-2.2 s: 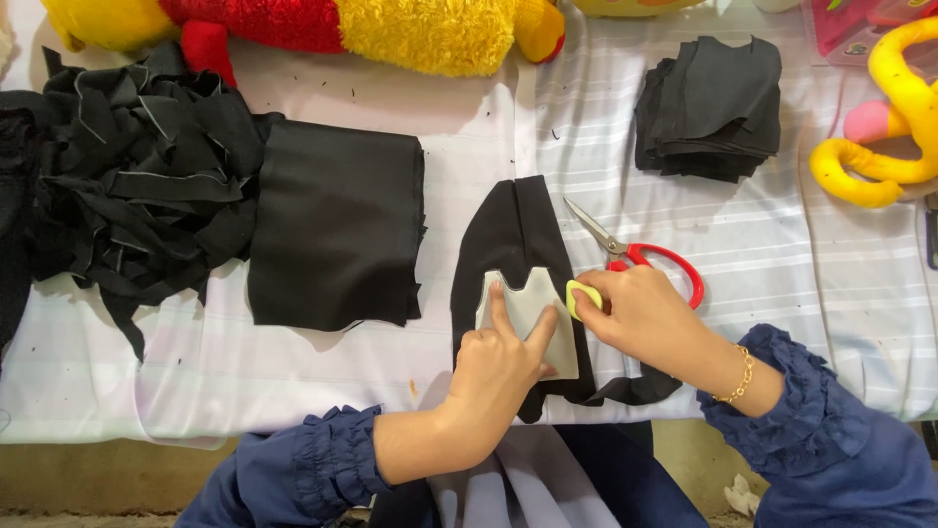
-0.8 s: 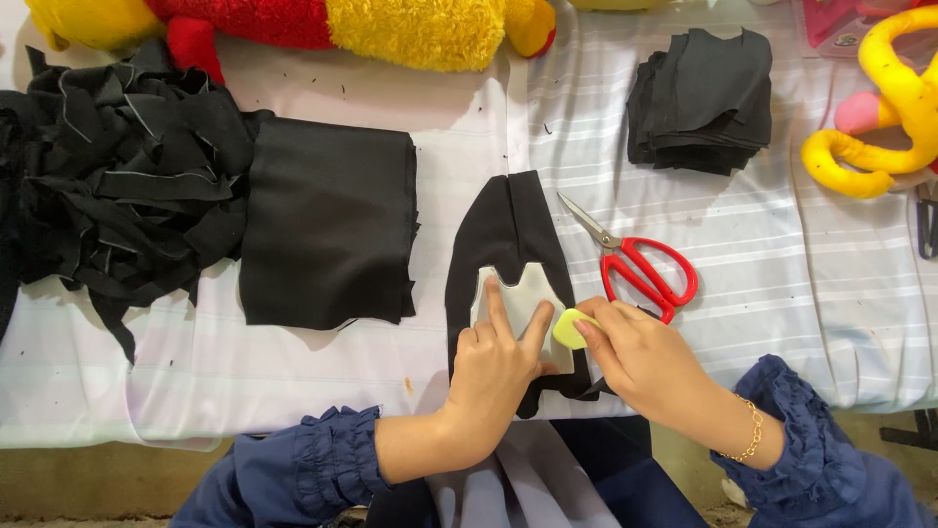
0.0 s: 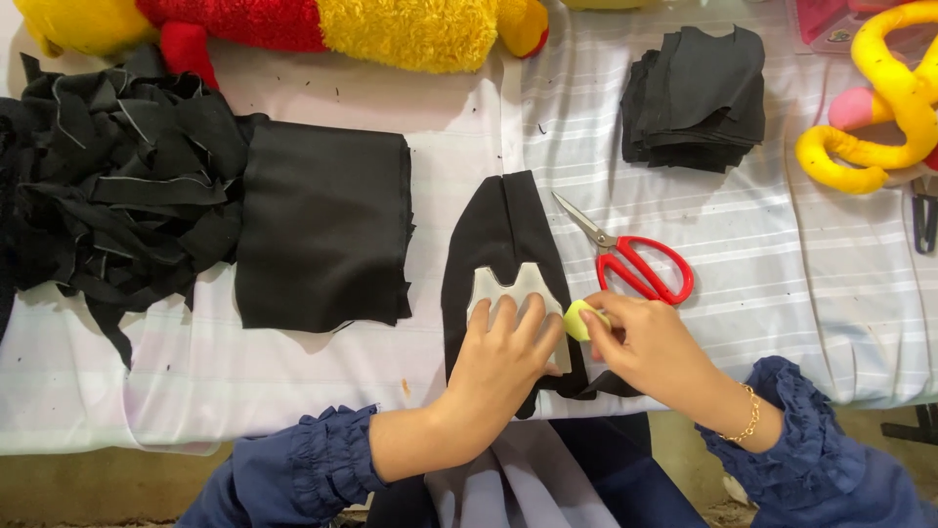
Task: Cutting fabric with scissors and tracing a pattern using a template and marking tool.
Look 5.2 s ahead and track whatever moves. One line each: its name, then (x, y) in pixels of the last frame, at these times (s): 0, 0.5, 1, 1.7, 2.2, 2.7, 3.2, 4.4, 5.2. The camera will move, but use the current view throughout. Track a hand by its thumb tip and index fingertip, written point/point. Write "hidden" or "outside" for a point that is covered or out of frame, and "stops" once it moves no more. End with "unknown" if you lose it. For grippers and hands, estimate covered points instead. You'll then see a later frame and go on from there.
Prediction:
yellow-green tailor's chalk: (582, 320) (584, 320) (588, 356) (581, 380) (560, 374) (478, 387) (498, 389) (490, 391) (535, 379)
left hand: (549, 361)/(545, 311) (526, 336)/(539, 314) (552, 346)/(540, 313) (519, 339)/(541, 316) (484, 343)/(540, 339) (492, 352)/(505, 346) (486, 340)/(536, 337) (490, 341)/(544, 335) (492, 350)/(554, 346)
right hand: (588, 321)/(581, 319) (581, 329)/(577, 328) (586, 363)/(591, 369) (585, 372)/(581, 369) (569, 384)/(561, 370) (497, 387)/(486, 379) (518, 395)/(510, 384) (517, 393)/(499, 383) (560, 381)/(545, 374)

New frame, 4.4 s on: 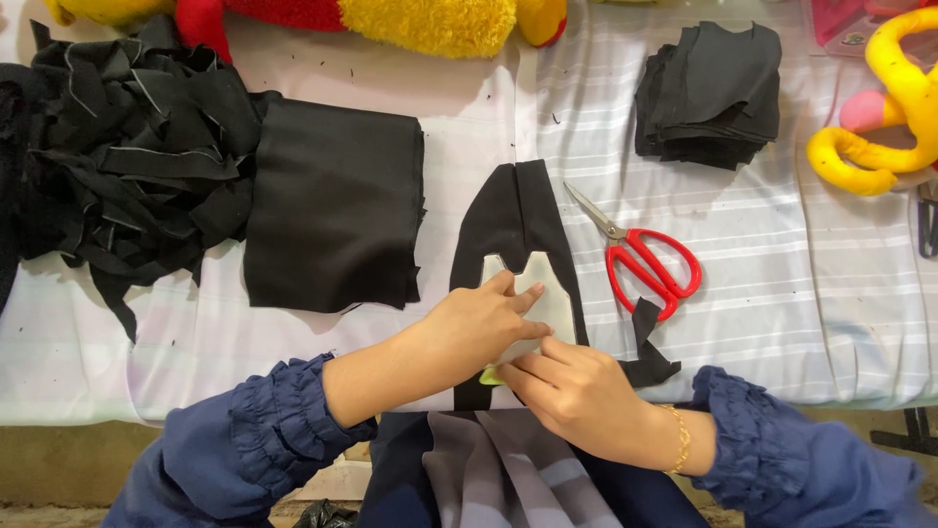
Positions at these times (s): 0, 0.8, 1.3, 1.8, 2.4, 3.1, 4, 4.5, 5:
yellow-green tailor's chalk: (492, 375) (536, 366) (576, 360) (575, 362) (578, 353) (580, 347) (557, 329) stops
left hand: (492, 330)/(545, 326) (493, 339)/(554, 337) (490, 341)/(553, 337) (493, 341)/(553, 337) (522, 357)/(548, 331) (535, 391)/(556, 341) (542, 362)/(532, 325) stops
right hand: (518, 379)/(502, 368) (561, 369)/(546, 361) (597, 365)/(584, 356) (595, 364)/(583, 358) (594, 361)/(575, 339) (593, 354)/(571, 339) (571, 338)/(554, 323) (571, 336)/(553, 325) (569, 332)/(548, 313)

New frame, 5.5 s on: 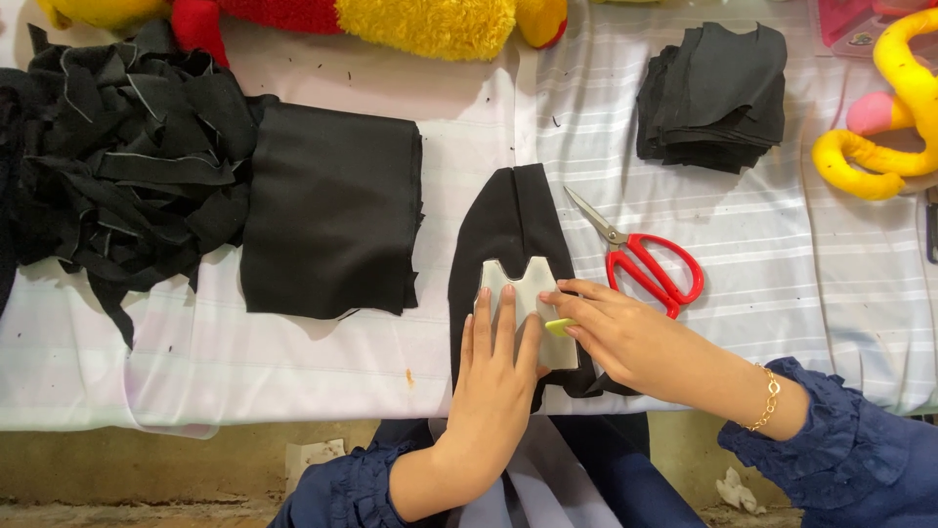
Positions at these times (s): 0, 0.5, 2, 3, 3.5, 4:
yellow-green tailor's chalk: (560, 326) (563, 321) (473, 354) (527, 247) (549, 263) (641, 109)
cream vest-shaped pattern template: (526, 317) (526, 317) (526, 317) (526, 317) (537, 310) (591, 161)
left hand: (543, 366)/(535, 317) (567, 371)/(541, 320) (573, 360)/(539, 355) (573, 359)/(535, 318) (580, 374)/(547, 319) (499, 294)/(451, 299)
right hand: (573, 335)/(554, 315) (578, 327)/(553, 313) (490, 346)/(483, 347) (526, 261)/(521, 253) (546, 270)/(541, 267) (630, 116)/(633, 101)

